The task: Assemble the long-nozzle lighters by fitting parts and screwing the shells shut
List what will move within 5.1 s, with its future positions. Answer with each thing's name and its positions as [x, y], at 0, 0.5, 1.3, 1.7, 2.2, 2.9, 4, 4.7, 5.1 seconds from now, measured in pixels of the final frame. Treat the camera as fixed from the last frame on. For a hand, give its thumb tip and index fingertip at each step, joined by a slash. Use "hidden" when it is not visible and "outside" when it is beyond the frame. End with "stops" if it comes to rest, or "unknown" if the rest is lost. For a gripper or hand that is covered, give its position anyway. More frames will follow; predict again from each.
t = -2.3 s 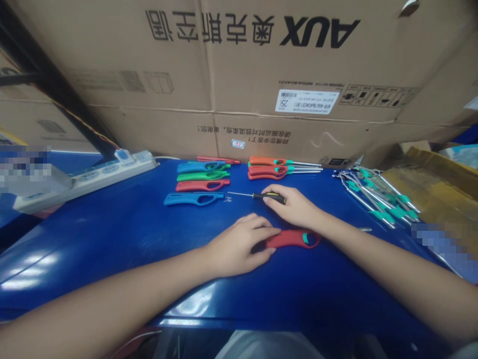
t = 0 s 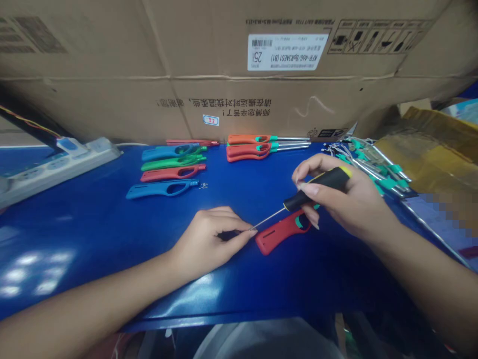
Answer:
black and yellow screwdriver: [302, 198] [304, 200] [308, 204] [304, 208] [299, 202] [284, 194] [292, 194] [292, 197] [294, 201]
tiny screw: [253, 228] [255, 230] [265, 248] [265, 247] [264, 244] [265, 237] [273, 233] [276, 232] hidden
left hand: [256, 234]/[260, 236] [258, 233]/[260, 235] [271, 265]/[279, 227] [270, 262]/[280, 231] [268, 250]/[282, 234] [267, 244]/[274, 232] stops
right hand: [297, 187]/[300, 180] [299, 203]/[307, 160] [294, 212]/[308, 171] [289, 216]/[304, 180] [282, 212]/[291, 173] [272, 202]/[270, 172] [293, 202]/[278, 153] [304, 201]/[277, 167] [296, 206]/[279, 175]

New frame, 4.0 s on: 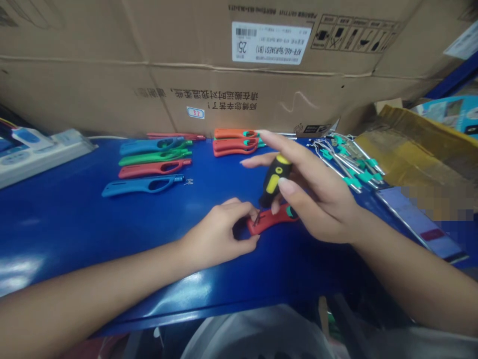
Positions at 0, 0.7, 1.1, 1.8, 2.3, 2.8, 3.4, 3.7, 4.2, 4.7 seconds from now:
black and yellow screwdriver: [273, 184] [273, 188] [275, 191] [287, 191] [271, 184] [279, 191] [286, 194] [285, 191] [273, 187] [277, 191]
right hand: [275, 193]/[259, 144] [285, 191]/[257, 157] [277, 196]/[260, 166] [273, 198]/[262, 172] [276, 185]/[256, 151] [272, 202]/[261, 165] [272, 204]/[261, 176] [272, 205]/[263, 169] [293, 184]/[255, 158] [273, 203]/[260, 172]

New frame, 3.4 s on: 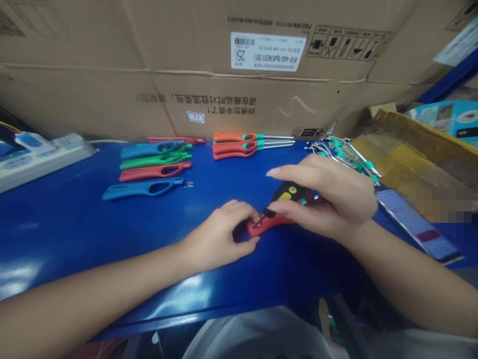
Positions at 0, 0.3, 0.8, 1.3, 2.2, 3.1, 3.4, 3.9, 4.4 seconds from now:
red long-nozzle lighter: [279, 218] [280, 218] [282, 217] [279, 217] [280, 216] [280, 217] [268, 224] [266, 225] [279, 216]
black and yellow screwdriver: [282, 196] [281, 194] [270, 190] [274, 193] [271, 188] [273, 195] [273, 201] [267, 205] [271, 197]
right hand: [269, 206]/[258, 180] [269, 207]/[260, 173] [289, 187]/[253, 162] [271, 205]/[258, 175] [290, 173]/[255, 155] [276, 201]/[255, 172] [266, 214]/[250, 177] [266, 217]/[245, 191] [279, 205]/[248, 169]

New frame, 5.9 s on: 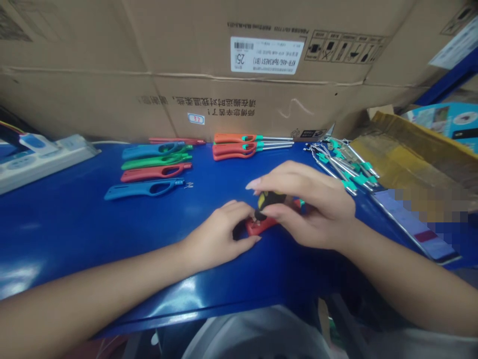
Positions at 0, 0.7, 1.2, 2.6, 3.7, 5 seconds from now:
red long-nozzle lighter: [269, 222] [260, 227] [281, 214] [243, 159] stops
black and yellow screwdriver: [267, 202] [269, 208] [308, 175] [318, 165] hidden hidden
left hand: [257, 236]/[256, 228] [258, 235]/[259, 227] [252, 234]/[259, 217] [229, 164]/[231, 162] [229, 164]/[232, 158] [227, 176]/[229, 164]
right hand: [264, 207]/[249, 190] [261, 222]/[250, 197] [308, 162]/[315, 150] [314, 173]/[310, 168] [285, 166]/[283, 151] [284, 173]/[276, 158]

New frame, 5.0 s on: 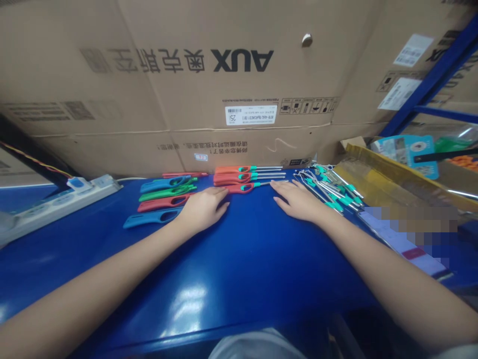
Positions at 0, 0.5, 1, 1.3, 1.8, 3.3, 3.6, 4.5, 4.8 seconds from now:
red lighter shell half: [164, 202] [182, 196] [176, 198] [176, 193] [226, 231] [243, 225] stops
red lighter shell half: hidden hidden hidden hidden [242, 240] [252, 250] [249, 248] [252, 245] [251, 245]
left hand: [226, 203]/[229, 193] [192, 198]/[187, 198] [184, 200]/[179, 206] [179, 194]/[174, 201] [244, 248]/[241, 246] [240, 242]/[243, 222] [233, 247]/[245, 234] [235, 245]/[245, 229] [242, 259]/[253, 235]
right hand: [276, 198]/[269, 185] [273, 200]/[264, 192] [269, 204]/[262, 199] [270, 203]/[262, 198] [251, 246]/[248, 244] [265, 242]/[275, 232] [265, 236]/[265, 235] [267, 224]/[266, 222] [315, 187]/[316, 186]

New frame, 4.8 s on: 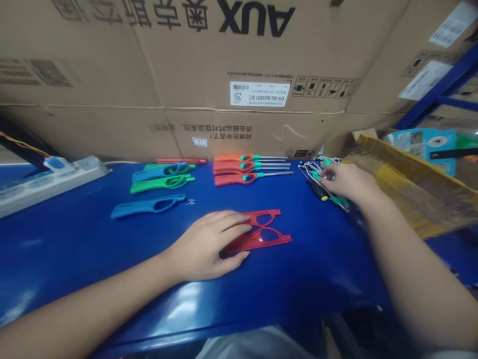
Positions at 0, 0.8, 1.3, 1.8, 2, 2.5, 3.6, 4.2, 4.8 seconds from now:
red lighter shell half: [251, 217] [249, 218] [239, 221] [236, 219] stops
red lighter shell half: [254, 239] [251, 240] [243, 242] [240, 241] [240, 240] [234, 237] stops
metal nozzle with wires: [329, 176] [336, 161] [274, 187] [266, 209] [267, 217] [267, 225] [265, 234] stops
left hand: [244, 253]/[256, 229] [239, 251]/[249, 237] [232, 253]/[239, 241] [228, 252]/[235, 239] [228, 248]/[233, 239] [224, 241]/[229, 229] [228, 243]/[233, 236] [227, 248]/[232, 240] [227, 243]/[235, 229]
right hand: [322, 180]/[323, 179] [330, 168]/[335, 167] [275, 191]/[267, 194] [264, 215]/[259, 213] [264, 217]/[271, 224] [267, 225]/[277, 228] [261, 240]/[269, 238] [262, 237]/[269, 234] [271, 231]/[270, 235]

